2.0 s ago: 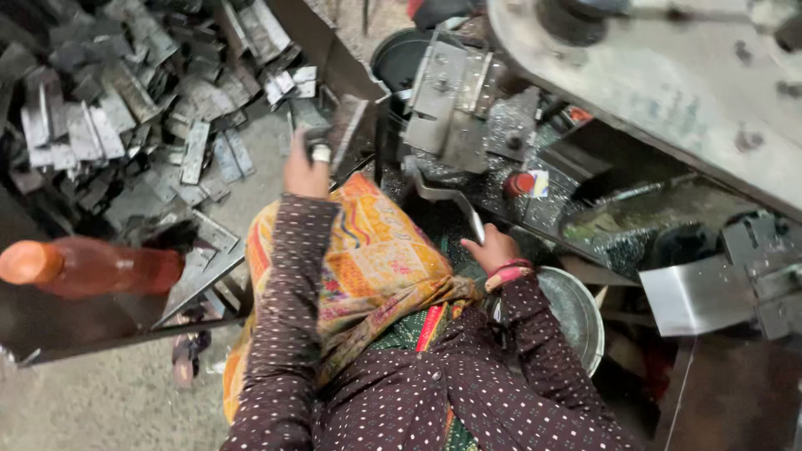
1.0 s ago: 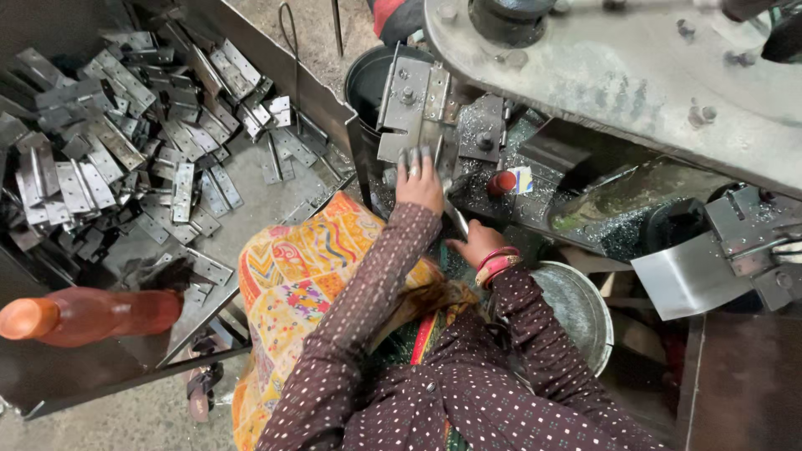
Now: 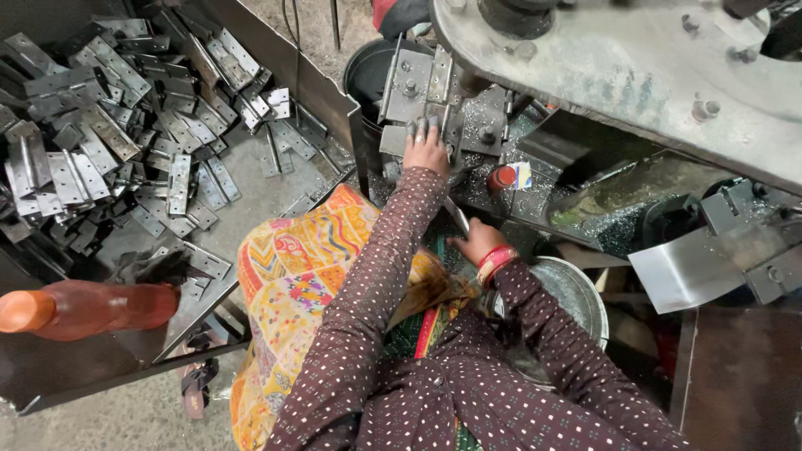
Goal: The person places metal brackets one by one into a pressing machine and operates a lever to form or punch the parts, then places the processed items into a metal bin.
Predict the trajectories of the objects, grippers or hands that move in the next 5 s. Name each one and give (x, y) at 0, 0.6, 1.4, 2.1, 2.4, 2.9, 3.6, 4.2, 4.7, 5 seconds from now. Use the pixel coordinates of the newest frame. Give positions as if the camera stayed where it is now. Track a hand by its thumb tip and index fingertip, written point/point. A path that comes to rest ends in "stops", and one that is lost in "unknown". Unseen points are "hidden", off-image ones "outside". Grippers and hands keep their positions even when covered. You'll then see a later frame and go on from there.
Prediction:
perforated steel hinge: (435, 123) (440, 112) (441, 87) (445, 89) (442, 98) (437, 135) (441, 149) (439, 122) (440, 108) (445, 88)
left hand: (452, 159)/(434, 141) (442, 145)/(434, 125) (446, 139)/(439, 126) (443, 134)/(442, 126) (439, 152)/(436, 143) (444, 170)/(448, 157) (435, 176)/(434, 153) (437, 159)/(433, 140) (438, 158)/(434, 143) (443, 142)/(440, 128)
right hand: (451, 242)/(473, 232) (455, 237)/(476, 229) (449, 256)/(467, 250) (452, 257)/(467, 249) (452, 241)/(475, 233) (451, 242)/(473, 231) (452, 239)/(478, 229) (454, 251)/(473, 241) (449, 253)/(464, 249) (455, 237)/(475, 229)

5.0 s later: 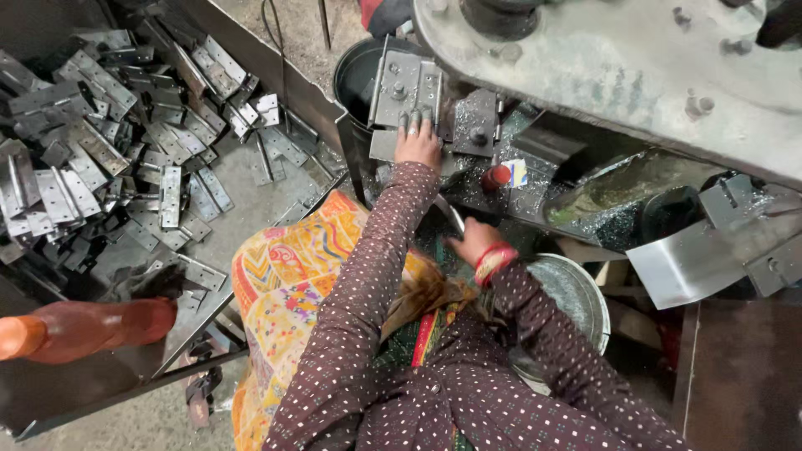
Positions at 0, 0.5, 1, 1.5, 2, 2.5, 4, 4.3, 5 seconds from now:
bent metal lever handle: (446, 208) (446, 211) (441, 223) (451, 224) (456, 226) (438, 214) (442, 229) (447, 219) (446, 214)
perforated steel hinge: (170, 197) (170, 197) (170, 197) (175, 203) (179, 209) (322, 159) (424, 129) (426, 129) (422, 97)
left hand: (431, 147)/(428, 133) (425, 152)/(425, 133) (418, 145)/(418, 144) (179, 212)/(170, 209) (171, 231)/(157, 223) (298, 174)/(294, 155) (429, 161)/(421, 142) (428, 165)/(424, 144) (424, 150)/(425, 133)
right hand: (448, 241)/(469, 233) (448, 246)/(470, 238) (448, 260)/(466, 250) (456, 261)/(477, 251) (463, 262)/(485, 254) (448, 253)/(471, 245) (448, 268)/(464, 257) (450, 256)/(471, 244) (448, 249)/(472, 241)

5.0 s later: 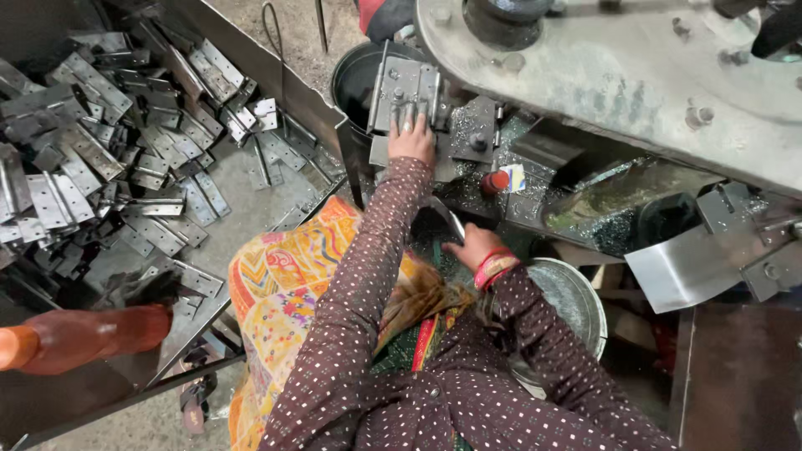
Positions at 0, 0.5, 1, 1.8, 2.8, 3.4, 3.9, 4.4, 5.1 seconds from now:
bent metal lever handle: (445, 213) (442, 216) (444, 216) (448, 216) (441, 233) (441, 227) (439, 235) (444, 225) (444, 239)
perforated steel hinge: (425, 95) (425, 99) (447, 174) (423, 149) (428, 145) (427, 120) (431, 110) (433, 96) (435, 102)
left hand: (425, 149)/(426, 131) (425, 154)/(424, 144) (432, 193)/(434, 181) (422, 183)/(417, 158) (427, 182)/(425, 161) (430, 168)/(425, 150) (436, 160)/(430, 143) (431, 136)/(430, 127) (433, 145)/(433, 131)
right hand: (447, 247)/(470, 240) (446, 253)/(468, 245) (447, 250)/(469, 241) (446, 252)/(471, 240) (446, 269)/(462, 264) (445, 270)/(462, 267) (446, 269)/(463, 267) (444, 256)/(463, 251) (447, 265)/(462, 259)

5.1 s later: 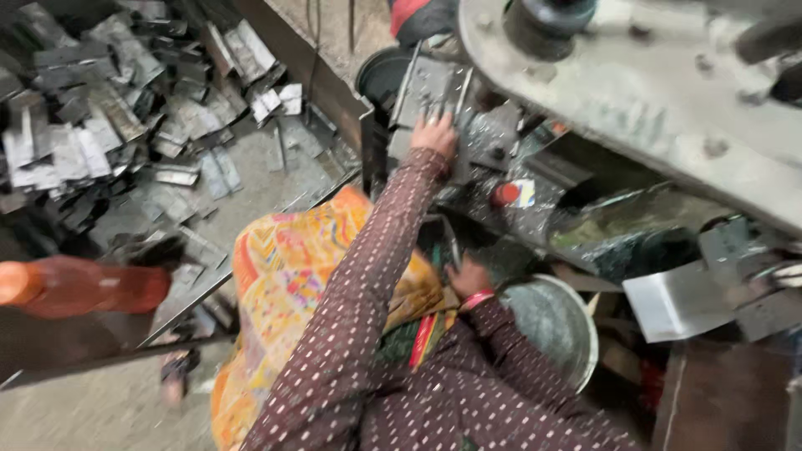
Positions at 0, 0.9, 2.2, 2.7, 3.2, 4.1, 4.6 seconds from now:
bent metal lever handle: (447, 233) (454, 220) (448, 216) (450, 220) (449, 219) stops
perforated steel hinge: (454, 95) (450, 94) (450, 94) (450, 94) (450, 94) (452, 82) (452, 71)
perforated steel hinge: hidden (172, 126) (293, 152) (441, 143) (440, 142) (442, 130) (444, 120)
left hand: (447, 138)/(449, 125) (188, 143)/(176, 136) (271, 184)/(279, 163) (445, 194)/(451, 171) (433, 190)/(444, 163) (435, 169)/(431, 151) (436, 160)/(432, 143)
right hand: (448, 259)/(463, 255) (455, 258)/(475, 254) (447, 254)/(471, 249) (446, 252)/(468, 246) (447, 255)/(469, 248) (447, 250)/(469, 244) (447, 245)/(470, 236)

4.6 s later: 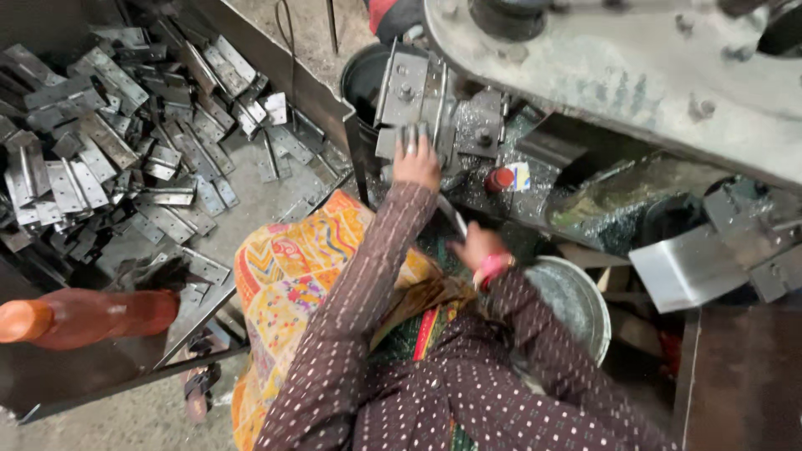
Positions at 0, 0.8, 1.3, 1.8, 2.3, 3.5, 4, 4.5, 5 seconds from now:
perforated steel hinge: (434, 119) (434, 96) (433, 89) (433, 97) (451, 167) (422, 136) (436, 132) (438, 117) (438, 109)
left hand: (429, 159)/(424, 142) (440, 147)/(434, 138) (433, 134)/(433, 121) (431, 141)/(429, 133) (435, 190)/(436, 178) (410, 153)/(391, 123) (437, 176)/(431, 150) (435, 151)/(430, 134) (434, 158)/(430, 142)
right hand: (449, 242)/(471, 232) (447, 256)/(465, 247) (447, 240)/(471, 231) (448, 252)/(468, 245) (448, 247)/(471, 239) (448, 247)/(472, 239) (448, 253)/(466, 248) (452, 245)/(472, 237) (450, 245)/(472, 234)

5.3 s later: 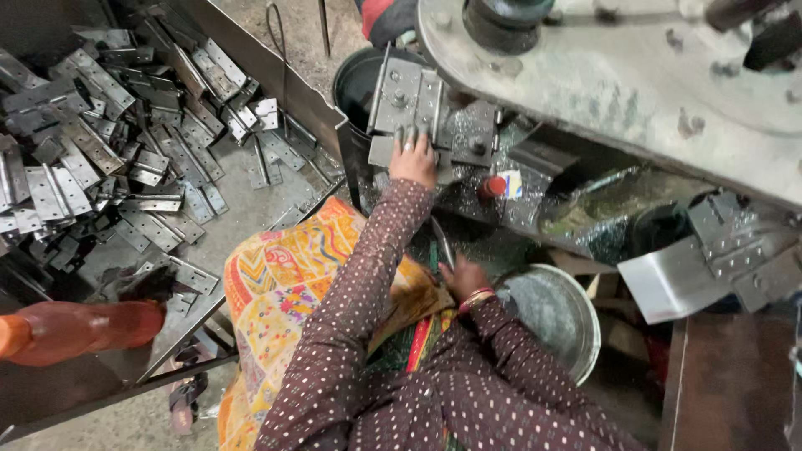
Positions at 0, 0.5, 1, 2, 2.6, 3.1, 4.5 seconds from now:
perforated steel hinge: (431, 103) (437, 107) (418, 113) (433, 103) (433, 103) (433, 103) hidden
perforated steel hinge: hidden hidden hidden (204, 170) (422, 168) (431, 146) (425, 113)
left hand: (429, 163)/(429, 148) (434, 148)/(432, 136) (417, 157)/(412, 149) (199, 190)/(192, 184) (406, 195)/(385, 177) (421, 187)/(422, 169) (423, 163)/(424, 151)
right hand: (441, 269)/(457, 260) (444, 265)/(464, 259) (447, 266)/(470, 252) (455, 261)/(476, 254) (442, 256)/(465, 248) stops

